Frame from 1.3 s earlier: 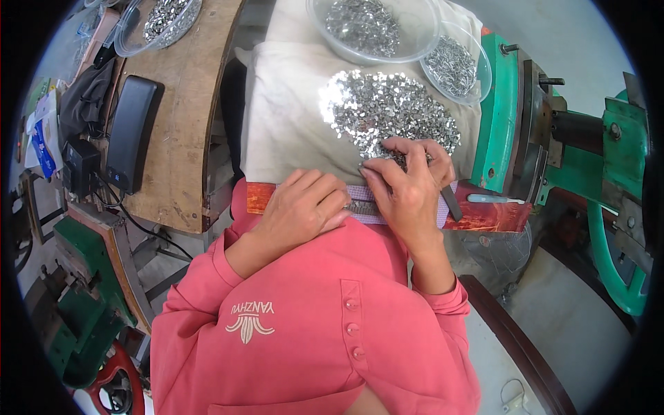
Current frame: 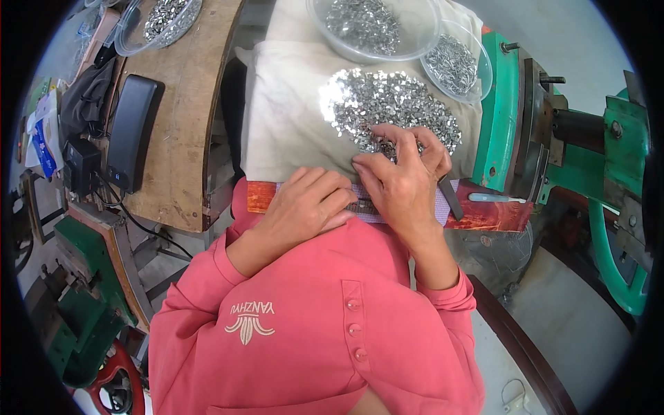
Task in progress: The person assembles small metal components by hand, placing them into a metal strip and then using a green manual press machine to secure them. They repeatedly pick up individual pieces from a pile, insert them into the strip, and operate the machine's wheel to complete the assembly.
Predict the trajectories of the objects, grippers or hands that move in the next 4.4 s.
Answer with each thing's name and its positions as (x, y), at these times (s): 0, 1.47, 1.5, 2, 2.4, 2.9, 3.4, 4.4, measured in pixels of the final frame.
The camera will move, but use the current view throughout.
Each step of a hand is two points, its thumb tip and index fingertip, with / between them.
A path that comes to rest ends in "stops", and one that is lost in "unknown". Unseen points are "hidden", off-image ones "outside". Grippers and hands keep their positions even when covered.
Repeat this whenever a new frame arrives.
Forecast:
dark slotted metal strip: (355, 205) (348, 205) (349, 205) (356, 206) (369, 205) (369, 207) (348, 203) (349, 193)
left hand: (347, 216)/(347, 200) (335, 214)/(332, 205) (335, 214)/(332, 204) (344, 214)/(343, 203) (354, 208)/(353, 204) (354, 211)/(355, 204) (339, 215)/(340, 191) (333, 208)/(334, 187)
right hand: (362, 168)/(364, 164) (385, 168)/(388, 162) (384, 168)/(388, 162) (363, 160)/(366, 157) (379, 170)/(382, 167) (387, 213)/(391, 212) (374, 215)/(378, 213) (358, 172)/(355, 167)

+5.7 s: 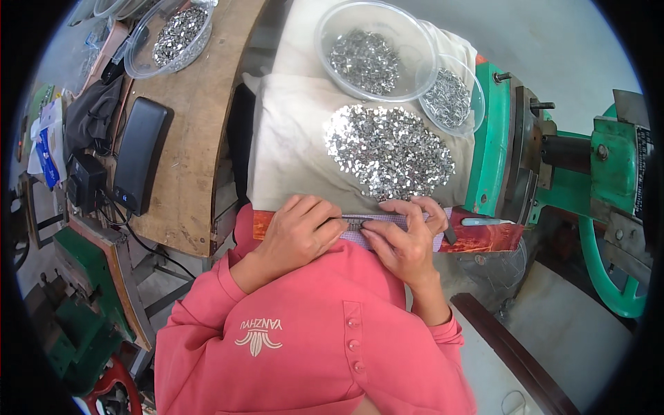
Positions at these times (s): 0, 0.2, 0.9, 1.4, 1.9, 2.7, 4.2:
left hand: (340, 237)/(340, 224) (340, 234)/(337, 222) (346, 236)/(349, 218) (314, 234)/(314, 216) (342, 230)/(343, 223) (308, 231)/(310, 216) (311, 225)/(311, 202)
right hand: (369, 231)/(371, 228) (376, 213)/(373, 209) (376, 229)/(380, 226) (381, 234)/(381, 229) (377, 231)/(376, 226) (374, 235)/(378, 223) (384, 231)/(385, 230)

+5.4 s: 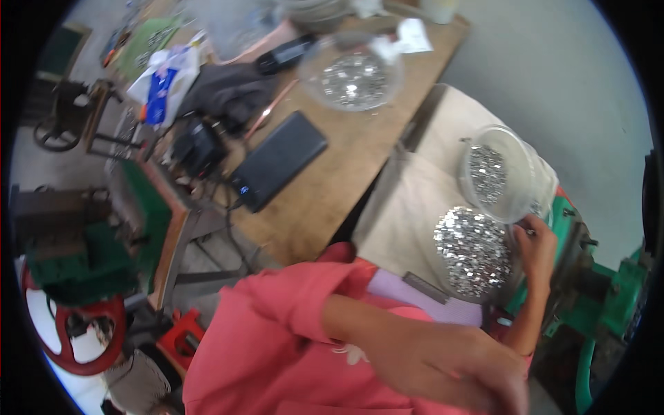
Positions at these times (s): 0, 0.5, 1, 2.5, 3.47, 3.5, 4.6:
right hand: (518, 232)/(525, 218) (521, 223)/(524, 211) (513, 225)/(513, 216) (538, 220)/(529, 212) (540, 222)/(541, 213) (540, 221)/(539, 213) (546, 222)/(540, 214)

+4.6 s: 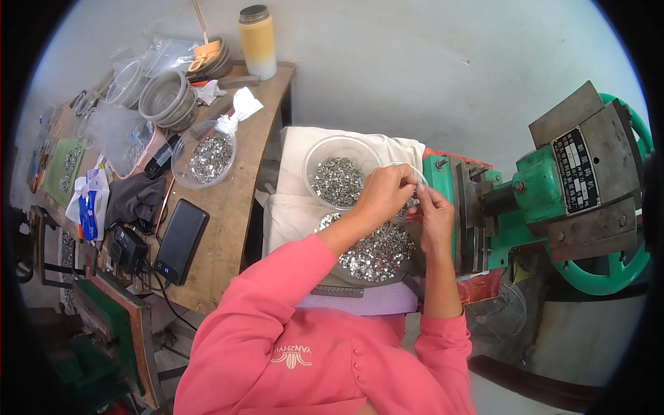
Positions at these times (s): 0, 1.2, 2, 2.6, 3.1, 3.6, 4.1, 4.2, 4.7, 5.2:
left hand: (412, 186)/(409, 182) (411, 196)/(413, 187) (411, 198)/(403, 189) (399, 203)/(393, 196) (310, 294)/(308, 283) (312, 301)/(309, 287) stops
right hand: (419, 185)/(412, 183) (418, 191)/(414, 195) (418, 190)/(413, 194) (411, 195)/(409, 199) (369, 264)/(367, 261) (335, 278)/(336, 274) (329, 284)/(330, 281) (325, 285)/(326, 281) (320, 289)/(322, 283) (319, 289)/(322, 284)

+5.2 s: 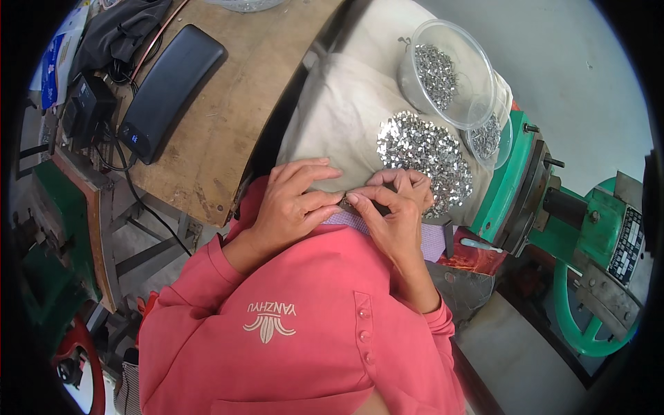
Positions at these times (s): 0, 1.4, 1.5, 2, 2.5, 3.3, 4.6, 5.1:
dark slotted metal strip: (360, 204) (361, 209) (361, 209) (359, 209) (360, 209) (356, 207) (361, 210) (333, 210)
left hand: (331, 210)/(335, 199) (330, 212)/(336, 197) (330, 211)/(335, 197) (330, 211)/(334, 197) (329, 211)/(333, 197) (321, 206)/(327, 193) (325, 208)/(326, 191) (293, 212)/(295, 196)
right hand: (348, 201)/(355, 194) (357, 206)/(366, 198) (363, 208)/(372, 201) (367, 210)/(376, 201) (372, 212)/(381, 204) (378, 213)/(386, 206) (395, 221)/(401, 214) (384, 215)/(385, 208)

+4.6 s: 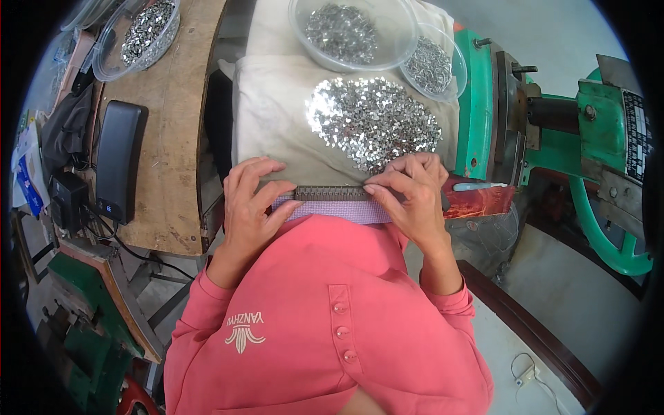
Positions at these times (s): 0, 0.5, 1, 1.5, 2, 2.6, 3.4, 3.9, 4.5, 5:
dark slotted metal strip: (332, 193) (306, 202) (319, 199) (335, 197) (339, 198) (335, 197) (337, 198) (342, 196) (341, 195) (330, 198)
left hand: (294, 204)/(287, 187) (267, 218)/(260, 203) (281, 212)/(276, 197) (301, 207)/(293, 191) (302, 212)/(294, 192) (297, 210)/(288, 192) (307, 211)/(295, 194) (318, 207)/(306, 192) (313, 208)/(304, 192) (299, 210)/(289, 194)
right hand: (368, 191)/(371, 183) (355, 190)/(351, 183) (379, 188)/(383, 182) (362, 192)/(365, 186) (380, 199)/(383, 190) (377, 205)/(375, 198) (414, 64)/(417, 63) (436, 70)/(438, 65) (447, 72)/(449, 69) (356, 170)/(357, 163)

